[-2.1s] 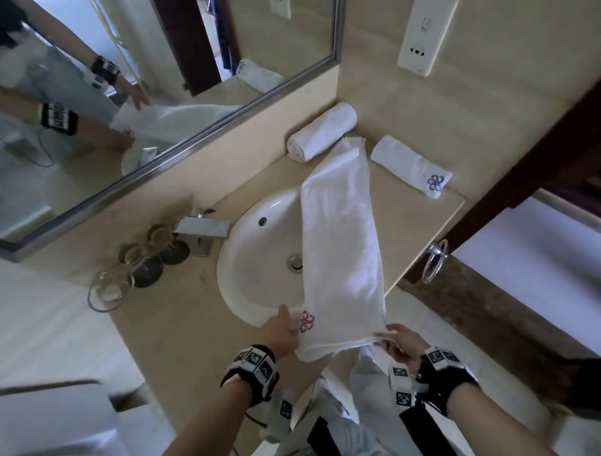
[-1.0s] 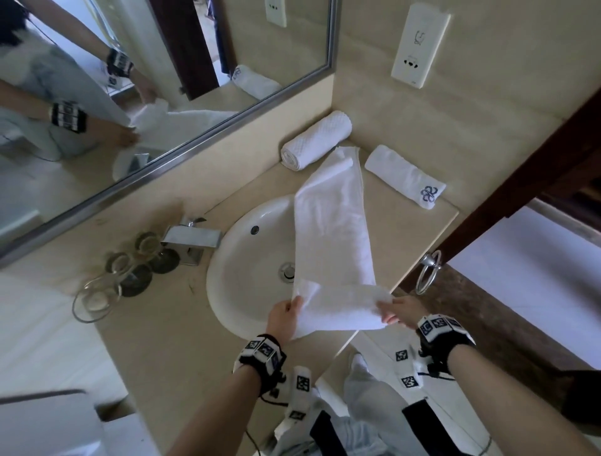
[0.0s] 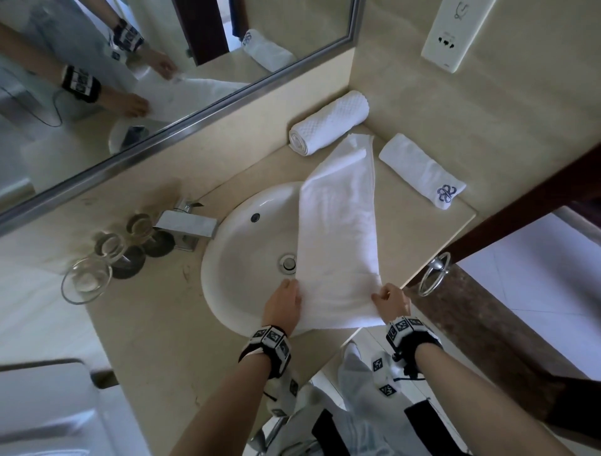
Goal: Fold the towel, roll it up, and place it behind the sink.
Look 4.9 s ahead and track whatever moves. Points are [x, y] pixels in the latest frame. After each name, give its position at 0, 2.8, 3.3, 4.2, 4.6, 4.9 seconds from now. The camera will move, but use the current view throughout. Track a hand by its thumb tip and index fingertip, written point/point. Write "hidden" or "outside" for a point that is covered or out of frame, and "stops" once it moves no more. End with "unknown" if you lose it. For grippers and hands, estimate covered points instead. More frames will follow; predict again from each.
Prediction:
white hand towel: [338, 240] [357, 238] [361, 231] [359, 219] [359, 217] [353, 215]
left hand: [298, 295]/[295, 292] [338, 278]/[327, 285] [359, 290]/[348, 276] [346, 265]/[341, 260] [353, 269]/[354, 247] [361, 254]/[352, 245]
right hand: [376, 298]/[381, 300] [392, 283]/[399, 288] [405, 273]/[403, 276] [374, 277]/[368, 252] [368, 252]/[364, 247] [383, 266]/[369, 239]

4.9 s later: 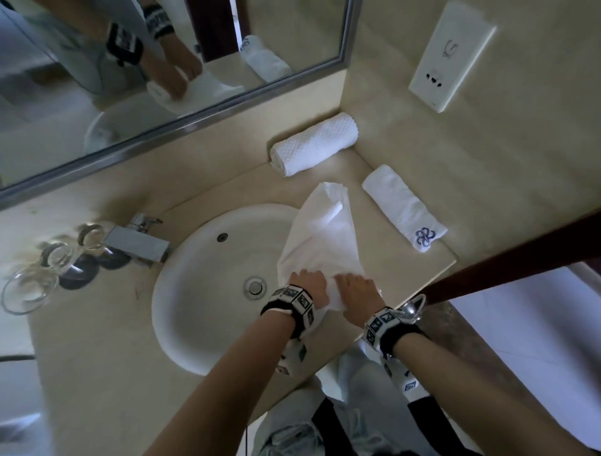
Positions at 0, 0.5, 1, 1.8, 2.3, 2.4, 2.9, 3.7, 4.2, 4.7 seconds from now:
white hand towel: [321, 249] [355, 249] [347, 241] [344, 257] [345, 255] [347, 255] [344, 259] [348, 255] stops
left hand: [323, 293]/[318, 280] [342, 246]/[336, 226] [377, 290]/[368, 269] [336, 303]/[331, 281] [339, 286]/[328, 282] [338, 288]/[327, 282] [330, 314]/[356, 278] [340, 311]/[348, 274] [332, 292]/[336, 273] [333, 279]/[334, 255]
right hand: [345, 309]/[336, 277] [378, 293]/[371, 273] [379, 290]/[370, 284] [367, 278]/[372, 283] [349, 296]/[364, 279] [350, 302]/[361, 286] [386, 300]/[384, 295] [362, 294]/[359, 279] [367, 298]/[352, 259] [366, 286]/[352, 253]

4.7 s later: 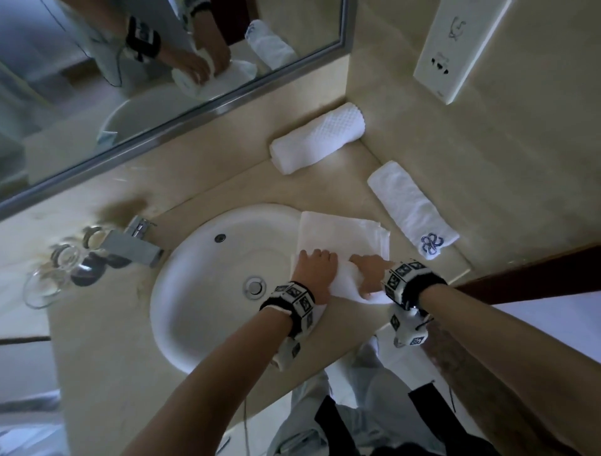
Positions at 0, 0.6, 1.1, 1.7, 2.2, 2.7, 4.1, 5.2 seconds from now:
white hand towel: [344, 259] [342, 251] [346, 241] [349, 235] [341, 223] [326, 189] [340, 159] [336, 158]
small white towel with flower logo: [412, 209] [412, 209] [412, 209] [412, 209] [412, 209] [412, 209] [402, 207] [359, 192]
left hand: [325, 287]/[328, 262] [322, 288]/[329, 245] [341, 238]/[335, 232] [333, 244]/[338, 217] [318, 235]/[326, 210] [298, 204]/[304, 183] [328, 204]/[323, 158] [332, 220]/[330, 189]
right hand: [361, 295]/[350, 259] [356, 260]/[352, 238] [358, 257]/[352, 228] [358, 236]/[351, 218] [357, 237]/[346, 201] [354, 204]/[336, 176] [393, 201]/[414, 184] [373, 180]/[348, 167]

